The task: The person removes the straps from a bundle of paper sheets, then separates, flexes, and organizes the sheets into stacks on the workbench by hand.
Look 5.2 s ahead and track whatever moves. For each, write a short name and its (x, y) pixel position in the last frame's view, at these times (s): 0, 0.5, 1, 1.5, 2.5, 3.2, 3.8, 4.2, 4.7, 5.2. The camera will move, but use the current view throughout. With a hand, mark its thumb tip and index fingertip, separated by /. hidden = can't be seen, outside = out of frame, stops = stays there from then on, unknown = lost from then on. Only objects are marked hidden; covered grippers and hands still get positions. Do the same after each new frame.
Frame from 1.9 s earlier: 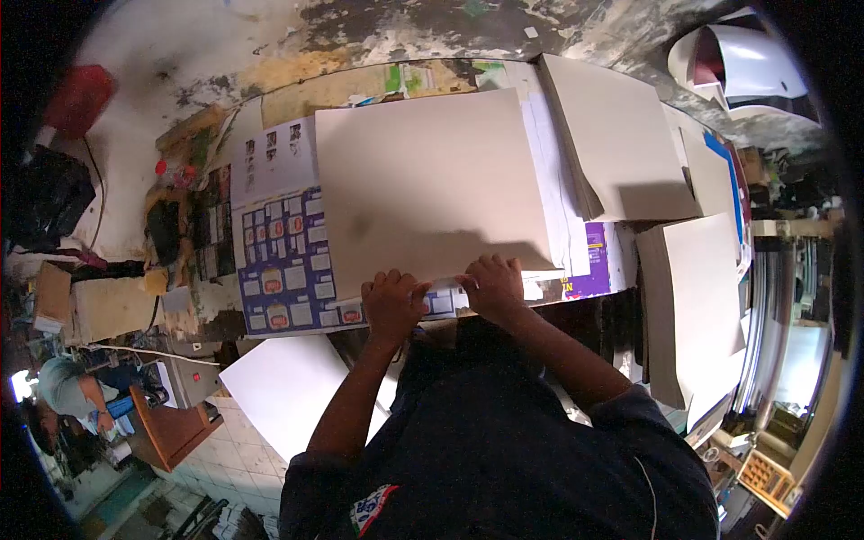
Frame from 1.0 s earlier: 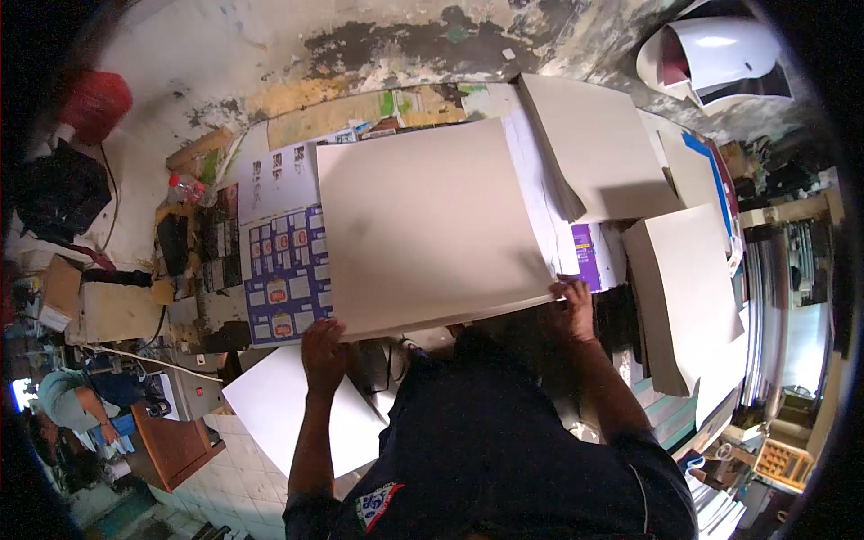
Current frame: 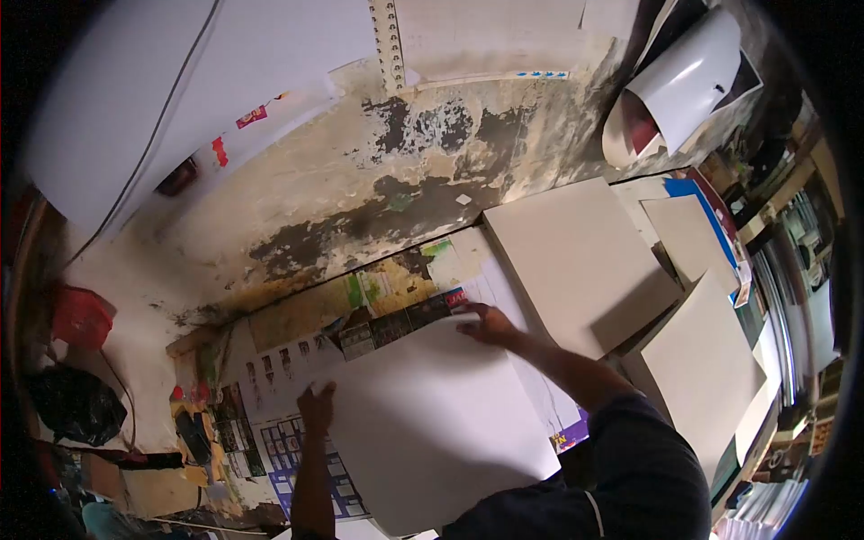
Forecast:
stack of grey-backed paperboard sheets: (435, 421) (353, 411) (355, 520) (333, 504) (382, 464) (681, 270) (615, 258) (606, 258) (588, 267) (598, 268)
left hand: (337, 387)/(318, 385) (199, 453)/(186, 418) outside/(274, 524) outside (263, 509)/(243, 494) (674, 153)/(651, 112) (603, 415)/(597, 427) (523, 346)/(519, 349) (574, 268)/(548, 278) (585, 366)/(564, 336)
right hand: (458, 330)/(458, 312) (572, 300)/(561, 285) outside (422, 520)/(405, 494) (509, 486)/(519, 449) (712, 341)/(700, 343) (648, 302)/(637, 301) (677, 238)/(665, 246) (628, 235)/(635, 247) (660, 272)/(661, 284)

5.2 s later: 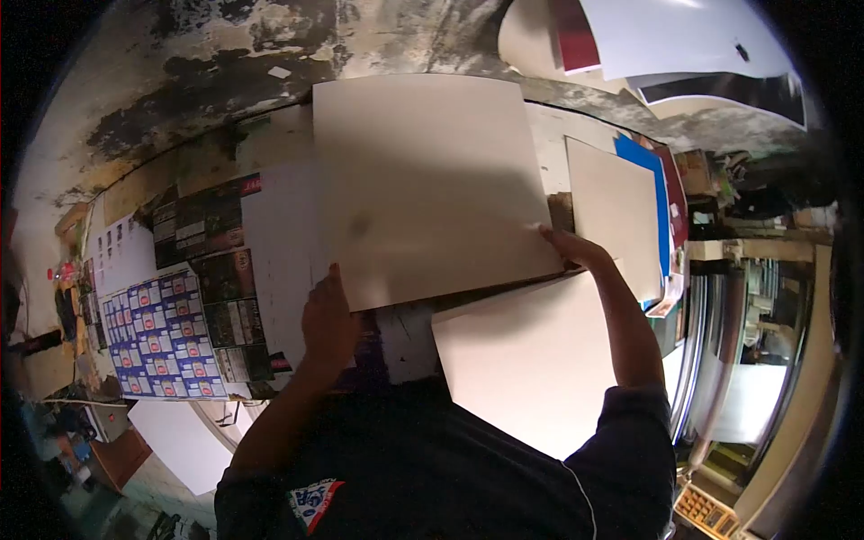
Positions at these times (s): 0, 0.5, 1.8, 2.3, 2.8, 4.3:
left hand: (356, 311)/(332, 264) (383, 315)/(363, 245) (238, 354)/(198, 327) (206, 493)/(212, 500) (175, 472)/(188, 472) (185, 503)/(185, 487)
right hand: (541, 230)/(544, 245) (528, 285)/(544, 203) (491, 272)/(458, 226) (234, 456)/(237, 441) (207, 425)/(228, 427) (234, 480)/(249, 462)

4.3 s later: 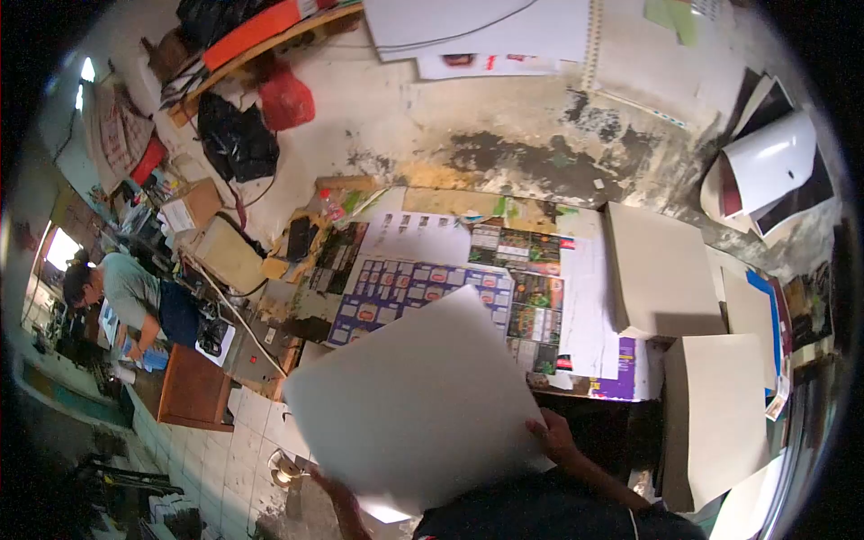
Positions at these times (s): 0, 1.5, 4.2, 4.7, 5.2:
stack of white paperboard sheets: (412, 402) (510, 308) (508, 316) stops
left hand: (310, 474)/(313, 463) (424, 349)/(410, 358) unknown
right hand: (525, 421)/(527, 420) (579, 399)/(577, 406) (520, 413)/(520, 416) (576, 508)/(571, 512) (559, 468)/(556, 472)

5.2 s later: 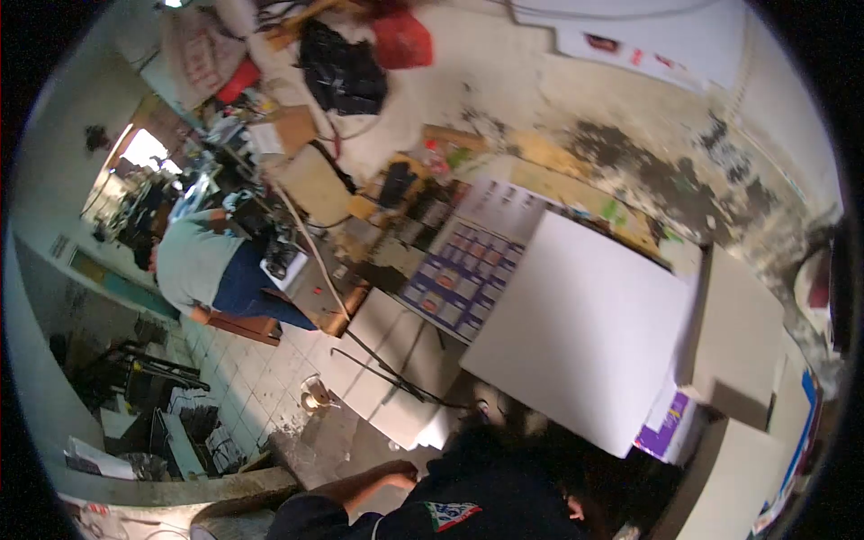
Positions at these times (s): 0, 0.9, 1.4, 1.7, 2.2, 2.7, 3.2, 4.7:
stack of white paperboard sheets: (583, 327) (583, 327) (585, 339) (593, 334) (594, 326) (590, 334) (587, 332) (560, 382)
right hand: (569, 493)/(564, 495) (664, 406)/(663, 415) (680, 291)/(689, 289) (682, 292)/(690, 291) (693, 289)/(691, 290) (638, 429)/(629, 438) (647, 424)/(642, 429) (612, 321)/(628, 345)

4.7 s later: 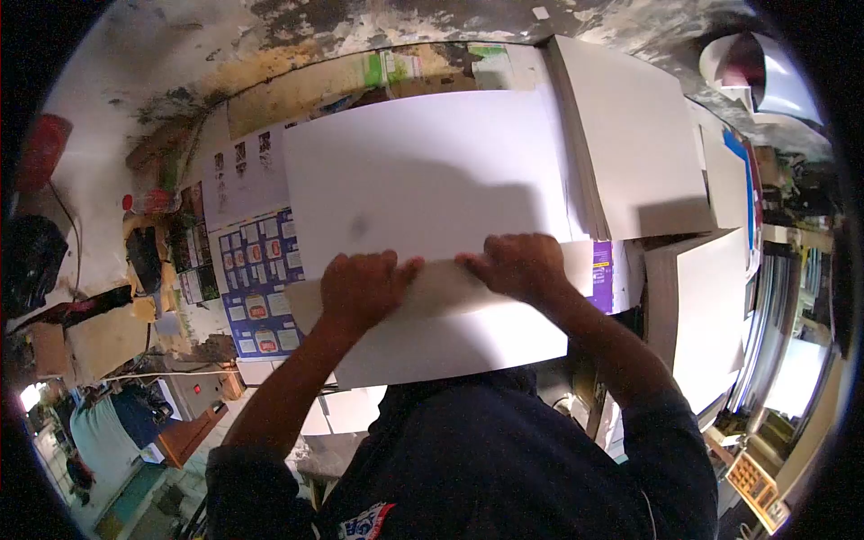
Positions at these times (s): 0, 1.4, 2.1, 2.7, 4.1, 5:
batch of white, grey-backed paperboard sheets: (432, 209) (424, 197) (415, 296) (406, 263) (407, 249) (413, 289)
left hand: (409, 272)/(389, 265) (421, 273)/(390, 219) (264, 420)/(209, 386) (303, 158)/(281, 187) (293, 187)/(283, 165) (331, 415)/(329, 408)
right hand: (461, 260)/(502, 264) (457, 265)/(476, 197) (573, 501)/(641, 329) (495, 140)/(508, 143) (489, 168)/(487, 125) (540, 389)/(542, 383)

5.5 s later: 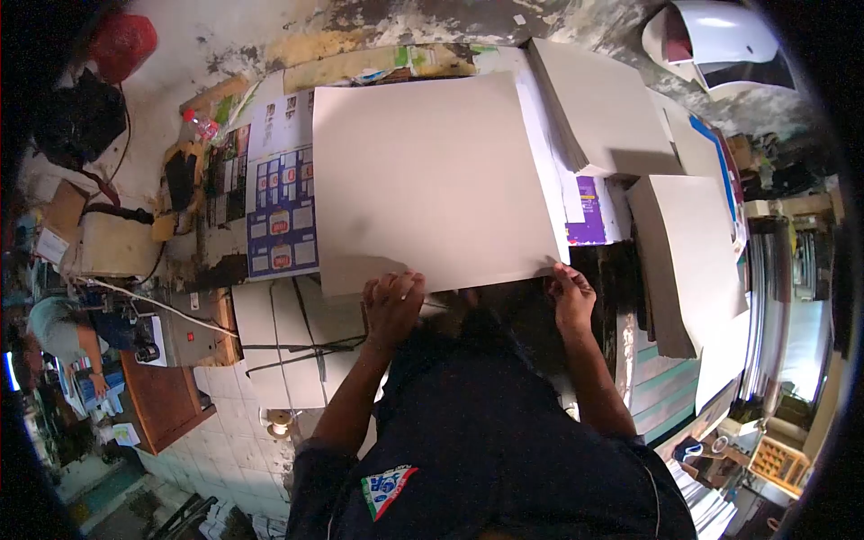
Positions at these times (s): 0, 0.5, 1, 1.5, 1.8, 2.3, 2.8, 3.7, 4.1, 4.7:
batch of white, grey-backed paperboard sheets: (432, 186) (431, 171) (425, 168) (428, 165) (426, 181) (435, 161) (425, 174) (435, 166) (461, 121) (433, 201)
left hand: (415, 291)/(409, 277) (424, 263)/(413, 246) (421, 262)/(405, 256) (420, 265)/(398, 254) (351, 311)/(314, 271) (292, 249)/(281, 236) (281, 85)/(286, 95) (329, 80)/(317, 87) (137, 163)/(134, 158) (340, 326)/(308, 302)
right hand: (561, 266)/(562, 268) (457, 263)/(465, 237) (450, 261)/(460, 250) (458, 255)/(469, 238) (541, 286)/(562, 248) (584, 224)/(593, 203) (534, 54)/(530, 63) (522, 83)/(519, 80) (749, 158)/(745, 122) (545, 329)/(547, 282)

